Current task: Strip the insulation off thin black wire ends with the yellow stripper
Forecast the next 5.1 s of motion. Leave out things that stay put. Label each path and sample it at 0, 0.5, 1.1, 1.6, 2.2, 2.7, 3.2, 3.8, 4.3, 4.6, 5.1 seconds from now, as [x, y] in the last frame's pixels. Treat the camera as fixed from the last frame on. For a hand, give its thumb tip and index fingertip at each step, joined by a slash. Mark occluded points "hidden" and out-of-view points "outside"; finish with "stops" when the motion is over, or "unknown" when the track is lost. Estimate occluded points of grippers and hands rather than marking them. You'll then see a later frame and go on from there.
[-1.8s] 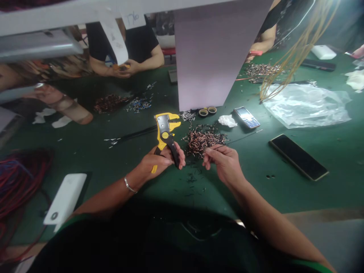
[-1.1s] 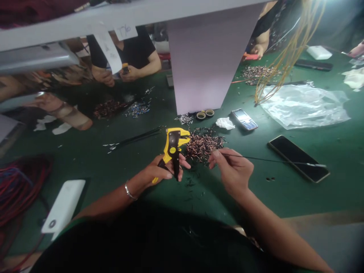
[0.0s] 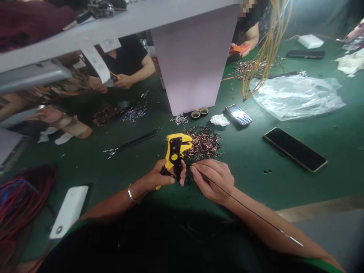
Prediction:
yellow and black wire stripper: [174, 157] [175, 158] [175, 155] [171, 158] [171, 159] [170, 159] [170, 159] [173, 164] [171, 155] [162, 146] [164, 147]
thin black wire: [246, 206] [247, 208] [244, 193] [230, 145] [223, 147] [219, 148] [218, 148] [222, 147] [226, 143] [226, 143] [212, 150]
left hand: [178, 183]/[183, 176] [182, 180]/[182, 174] [181, 173]/[180, 169] [169, 189]/[184, 173] [170, 190]/[182, 177] [171, 187]/[181, 176] [173, 185]/[180, 176] [178, 188]/[177, 182] [172, 182]/[176, 172] [170, 169]/[172, 159] [173, 166]/[173, 159]
right hand: [194, 169]/[188, 173] [194, 170]/[188, 175] [198, 164]/[194, 169] [207, 145]/[208, 150] [204, 145]/[206, 153] [202, 146]/[202, 154] [202, 147]/[201, 154] [206, 144]/[206, 151] [207, 142]/[209, 149] [201, 147]/[205, 154] [188, 159]/[190, 166]

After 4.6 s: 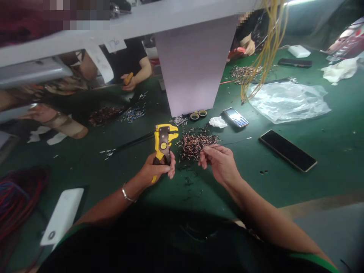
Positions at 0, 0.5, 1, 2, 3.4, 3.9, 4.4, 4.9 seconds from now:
yellow and black wire stripper: [163, 147] [164, 148] [159, 144] [173, 156] [176, 155] [174, 158] stops
thin black wire: [226, 144] [212, 150] [228, 148] [238, 183] [249, 163] [237, 148] [224, 150] [224, 150]
left hand: [171, 169]/[173, 159] [174, 167]/[173, 160] [169, 165]/[168, 156] [174, 183]/[183, 167] [176, 180]/[183, 167] [166, 184]/[186, 170] [166, 177]/[186, 172] [170, 176]/[182, 174]
right hand: [202, 148]/[205, 155] [189, 159]/[191, 166] [199, 152]/[202, 157] [199, 163]/[195, 166] [207, 152]/[205, 159] [211, 145]/[211, 151] [205, 147]/[206, 154] [204, 148]/[205, 154]

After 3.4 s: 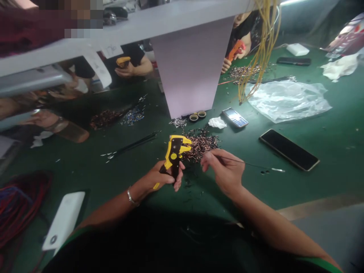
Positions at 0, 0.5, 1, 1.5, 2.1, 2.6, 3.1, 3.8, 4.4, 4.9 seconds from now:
yellow and black wire stripper: [173, 157] [172, 160] [170, 161] [169, 160] [169, 159] [169, 162] [170, 161] [162, 149] [155, 146] [157, 145]
thin black wire: [246, 163] [233, 148] [221, 150] [221, 150] [220, 151] [219, 150] [219, 149] [223, 147] [214, 151] [221, 146]
left hand: [174, 182]/[181, 169] [164, 187]/[184, 171] [164, 179]/[184, 174] [168, 178]/[180, 175] [172, 178]/[178, 176] [174, 185]/[176, 178] [175, 186]/[174, 181] [164, 174]/[174, 160] [159, 171]/[169, 155] [160, 171]/[169, 153]
right hand: [204, 153]/[202, 160] [208, 146]/[208, 152] [202, 148]/[203, 154] [201, 149]/[203, 155] [201, 149]/[203, 154] [201, 148]/[203, 154] [201, 148]/[204, 155] [199, 149]/[202, 155] [192, 155]/[195, 160] [202, 147]/[204, 152]

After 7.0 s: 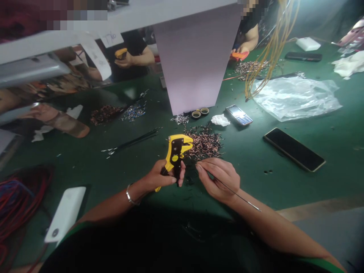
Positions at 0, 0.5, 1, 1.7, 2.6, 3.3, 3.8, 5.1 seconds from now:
yellow and black wire stripper: [175, 159] [174, 159] [175, 155] [173, 159] [172, 159] [171, 157] [172, 156] [159, 137]
thin black wire: [229, 187] [225, 189] [239, 163] [221, 148] [219, 149] [220, 148] [221, 148] [226, 149]
left hand: [178, 182]/[185, 170] [182, 175]/[179, 171] [176, 178]/[184, 167] [173, 184]/[185, 173] [176, 182]/[183, 174] [178, 178]/[176, 173] [176, 179]/[179, 172] [157, 160]/[169, 143]
right hand: [199, 167]/[196, 170] [198, 167]/[192, 171] [207, 154]/[205, 161] [205, 146]/[207, 153] [204, 146]/[205, 153] [204, 146]/[206, 153] [204, 145]/[206, 152] [200, 149]/[200, 152]

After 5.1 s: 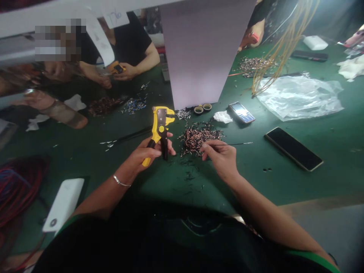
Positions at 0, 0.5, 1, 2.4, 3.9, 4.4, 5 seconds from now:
yellow and black wire stripper: [161, 130] [165, 133] [162, 133] [156, 130] [158, 129] [164, 132] [175, 143]
thin black wire: [229, 145] [215, 143] [201, 159] [200, 158] [201, 174] [219, 161] [221, 154]
pile of copper and black wire scraps: [200, 138] [200, 138] [200, 138] [201, 137] [203, 139] [202, 134] [205, 131]
left hand: [159, 154]/[171, 137] [163, 153]/[173, 141] [162, 150]/[171, 140] [158, 147]/[166, 136] [158, 148]/[168, 136] [161, 155]/[173, 139] [169, 164]/[182, 150]
right hand: [202, 145]/[202, 147] [199, 143]/[198, 146] [192, 155]/[183, 149] [193, 155]/[186, 154] [190, 167]/[183, 163] [210, 151]/[203, 147] [205, 147]/[200, 145]

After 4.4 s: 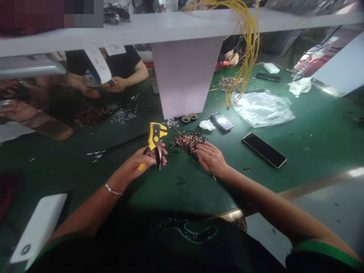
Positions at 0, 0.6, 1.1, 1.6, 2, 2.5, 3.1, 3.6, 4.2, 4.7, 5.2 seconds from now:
yellow and black wire stripper: [155, 140] [166, 150] [166, 151] [167, 156] [167, 159] stops
thin black wire: [206, 165] [207, 158] [219, 142] [209, 141] [208, 143] [206, 146] stops
left hand: [153, 162]/[164, 147] [161, 169]/[172, 156] [159, 181]/[178, 156] [158, 182]/[178, 160] [163, 178]/[179, 161] [165, 182]/[179, 162] [166, 182]/[178, 165] [166, 181]/[177, 167] [169, 177]/[175, 169] [170, 176]/[174, 170] [171, 177]/[172, 172]
right hand: [198, 157]/[192, 153] [193, 152]/[189, 151] [206, 138]/[201, 139] [199, 140]/[195, 141] [197, 141]/[194, 142] [196, 143]/[193, 143] [193, 145]/[191, 146] stops

